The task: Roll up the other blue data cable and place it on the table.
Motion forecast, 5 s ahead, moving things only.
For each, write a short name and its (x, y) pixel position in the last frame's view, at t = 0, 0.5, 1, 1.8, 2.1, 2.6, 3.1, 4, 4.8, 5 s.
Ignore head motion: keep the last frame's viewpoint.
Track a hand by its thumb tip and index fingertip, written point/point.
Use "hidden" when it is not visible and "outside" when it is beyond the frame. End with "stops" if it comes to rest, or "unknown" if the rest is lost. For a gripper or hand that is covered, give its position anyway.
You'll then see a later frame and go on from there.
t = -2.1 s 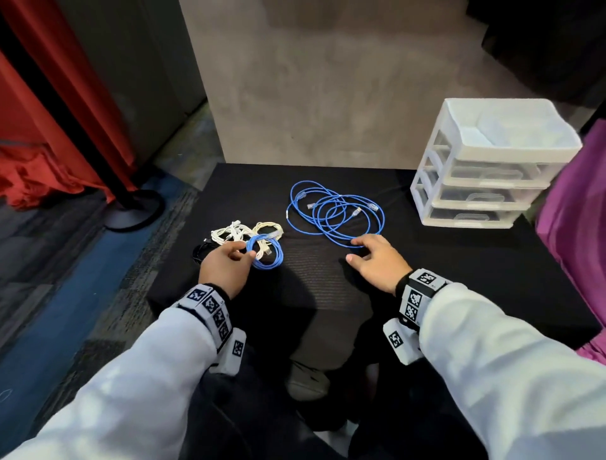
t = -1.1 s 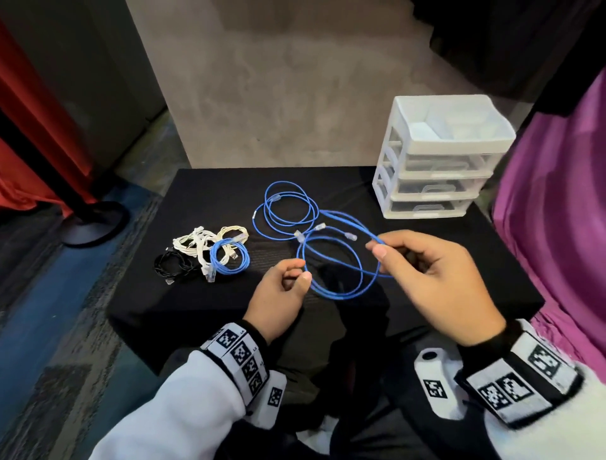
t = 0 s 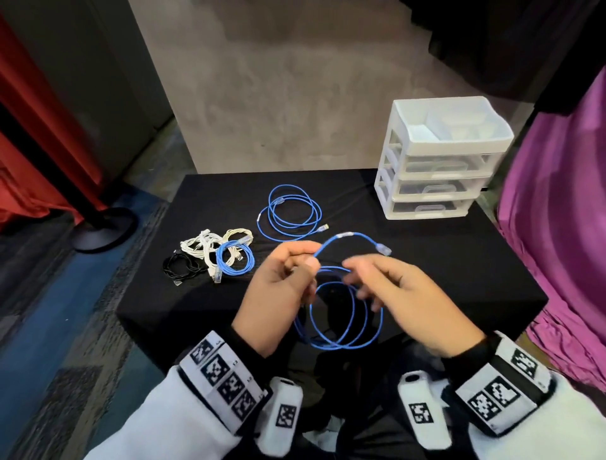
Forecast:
blue data cable: (339, 304) (352, 307) (325, 307) (330, 332) (333, 340) (292, 290) (279, 281) (339, 323) (310, 306) (309, 312)
left hand: (315, 264)/(319, 253) (311, 314)/(307, 318) (292, 274)/(315, 258) (302, 278)/(299, 283) (307, 297)/(324, 306) (231, 246)/(233, 268) (228, 249)/(230, 270) (314, 278)/(325, 298) (272, 275)/(272, 289) (278, 304)/(285, 314)
right hand: (360, 266)/(344, 272) (466, 173)/(450, 173) (364, 247)/(349, 262) (361, 285)/(344, 291) (347, 294)/(331, 299) (422, 266)/(420, 274) (450, 256)/(451, 263) (352, 251)/(361, 267) (351, 296)/(350, 312) (351, 283)/(343, 297)

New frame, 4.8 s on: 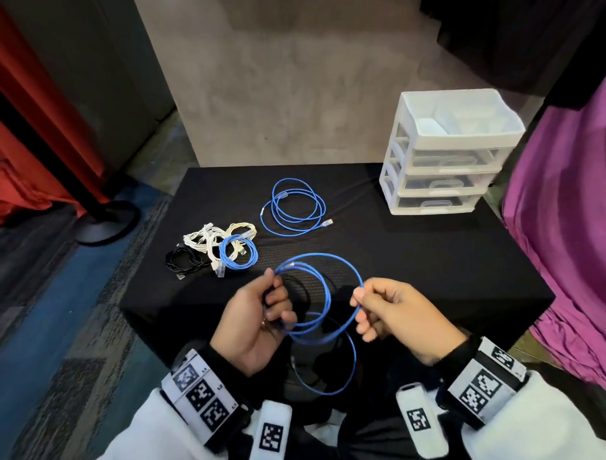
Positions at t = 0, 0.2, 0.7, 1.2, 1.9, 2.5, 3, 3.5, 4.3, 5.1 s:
blue data cable: (314, 302) (313, 307) (317, 330) (307, 334) (324, 310) (311, 286) (324, 330) (308, 309) (311, 306) (274, 278)
left hand: (276, 270)/(276, 285) (282, 299)/(289, 310) (288, 279)/(303, 278) (299, 283)/(298, 307) (292, 270)/(302, 292) (275, 277)/(285, 289) (311, 266)/(306, 298) (295, 262)/(290, 289) (293, 263)/(292, 289) (249, 246)/(254, 271)
right hand: (356, 292)/(355, 308) (356, 279)/(347, 293) (342, 296)/(334, 261) (374, 232)/(375, 258) (337, 287)/(333, 295) (359, 264)/(347, 265) (352, 268)/(337, 240) (359, 236)/(355, 251) (346, 257)/(333, 270) (367, 284)/(354, 287)

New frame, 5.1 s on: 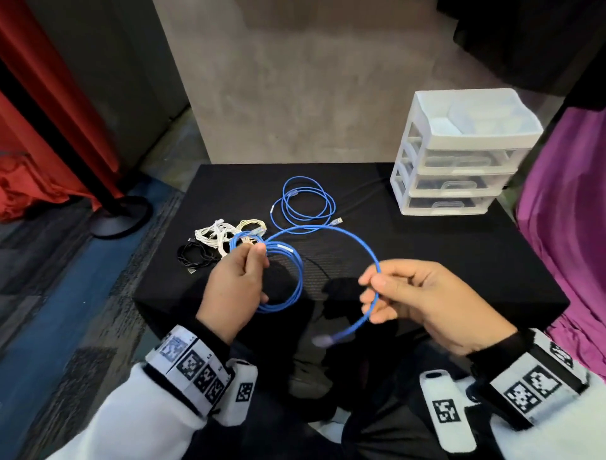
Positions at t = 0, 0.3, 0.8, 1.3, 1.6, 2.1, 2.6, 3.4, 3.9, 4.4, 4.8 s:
blue data cable: (284, 273) (317, 286) (320, 285) (291, 271) (305, 268) (321, 279) (343, 321) (361, 370) (349, 332) (340, 335) (334, 325)
left hand: (259, 241)/(264, 266) (296, 258)/(304, 280) (296, 256)/(304, 274) (256, 247)/(274, 264) (272, 251)/(290, 265) (282, 258)/(300, 271) (329, 267)/(334, 291) (367, 320)/(368, 340) (335, 289)/(328, 292) (316, 285)/(334, 299) (326, 298)/(335, 297)
right hand: (377, 282)/(363, 284) (363, 260)/(352, 257) (347, 275)/(328, 260) (389, 264)/(381, 273) (366, 263)/(367, 266) (322, 320)/(320, 307) (337, 309)/(328, 305) (345, 291)/(346, 299) (356, 297)/(353, 293) (362, 290)/(362, 296) (322, 296)/(328, 303)

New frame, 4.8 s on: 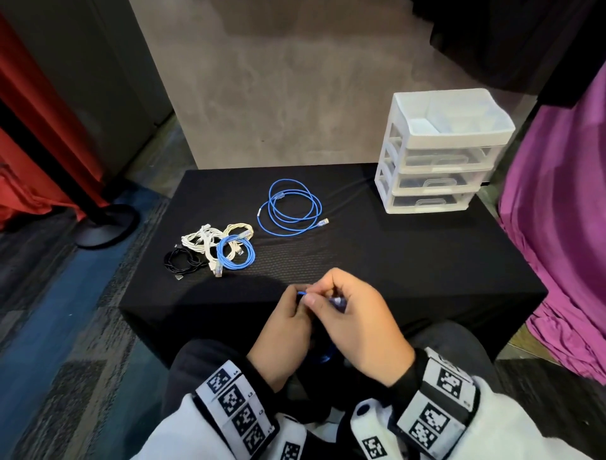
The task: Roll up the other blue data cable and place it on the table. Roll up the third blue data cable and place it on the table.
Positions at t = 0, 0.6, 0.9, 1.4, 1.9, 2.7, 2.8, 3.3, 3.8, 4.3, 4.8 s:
blue data cable: (322, 324) (324, 313) (315, 312) (322, 304) (314, 302) (304, 282) (289, 274) (238, 250) stops
blue data cable: (291, 208) (291, 208) (291, 208) (291, 208) (291, 208) (291, 208) (291, 208) (291, 208) (304, 215) (323, 235) (355, 239)
left hand: (313, 298)/(322, 296) (298, 272)/(307, 270) (286, 267)/(302, 268) (299, 296)/(302, 294) (297, 292)/(304, 287) (286, 280)/(288, 274) (273, 273)/(274, 268) (224, 243)/(220, 237) (233, 272)/(236, 268) (266, 265)/(262, 254) (349, 283)/(349, 264)
right hand: (308, 296)/(314, 302) (326, 296)/(325, 289) (322, 299)/(325, 274) (335, 286)/(328, 277) (316, 283)/(310, 273) (314, 272)/(316, 245) (315, 266)/(317, 245) (291, 235)/(294, 222) (301, 239)/(313, 238) (337, 215)/(335, 229) (376, 206)/(356, 222)

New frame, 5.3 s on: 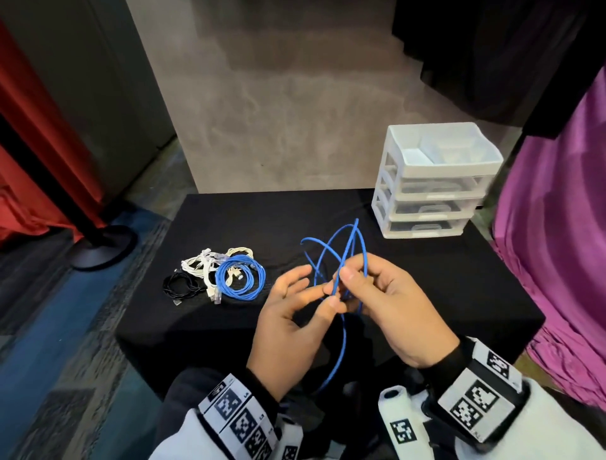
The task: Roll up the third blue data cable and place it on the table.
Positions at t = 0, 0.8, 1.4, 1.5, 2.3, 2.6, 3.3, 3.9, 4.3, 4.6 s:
blue data cable: (337, 270) (347, 327) (326, 306) (329, 282) (315, 312) (323, 331) (323, 308) (313, 324) (326, 364) (321, 340)
left hand: (337, 302)/(337, 285) (260, 265)/(280, 273) (254, 257)/(272, 258) (269, 268)/(281, 266) (270, 268)/(296, 281) (288, 265)/(307, 296) (267, 274)/(274, 289) (285, 299)/(293, 307) (313, 304)/(324, 325) (301, 297)/(315, 303)
right hand: (345, 272)/(339, 284) (353, 310)/(352, 297) (359, 280)/(350, 297) (369, 266)/(352, 277) (344, 292)/(339, 289) (358, 268)/(339, 305) (379, 269)/(373, 285) (343, 306)/(330, 328) (333, 306)/(324, 330) (346, 268)/(344, 292)

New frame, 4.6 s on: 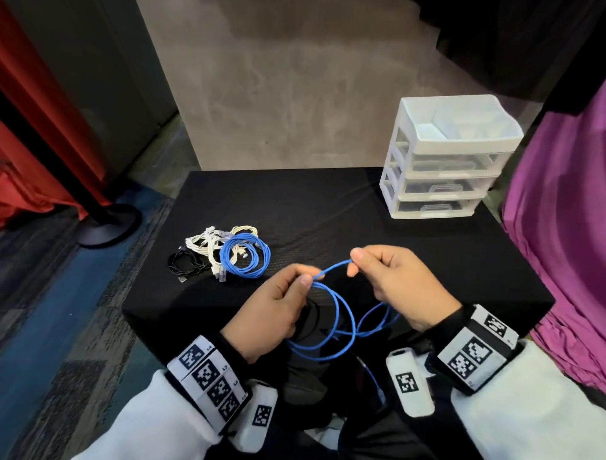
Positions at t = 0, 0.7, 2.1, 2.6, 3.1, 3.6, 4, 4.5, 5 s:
blue data cable: (327, 318) (312, 303) (307, 311) (302, 298) (321, 297) (320, 309) (286, 283) (305, 273) (323, 330)
left hand: (307, 275)/(321, 282) (278, 273)/(289, 286) (292, 268)/(291, 286) (270, 271)/(272, 294) (313, 265)/(314, 289) (306, 273)/(312, 297) (240, 250)/(255, 265) (270, 261)/(280, 272) (317, 284)/(323, 300)
right hand: (354, 246)/(351, 271) (342, 300)/(344, 314) (350, 291)/(355, 306) (411, 275)/(403, 279) (341, 281)/(330, 298) (338, 276)/(343, 314) (354, 322)/(349, 330) (342, 295)/(332, 294) (342, 299)/(328, 275)

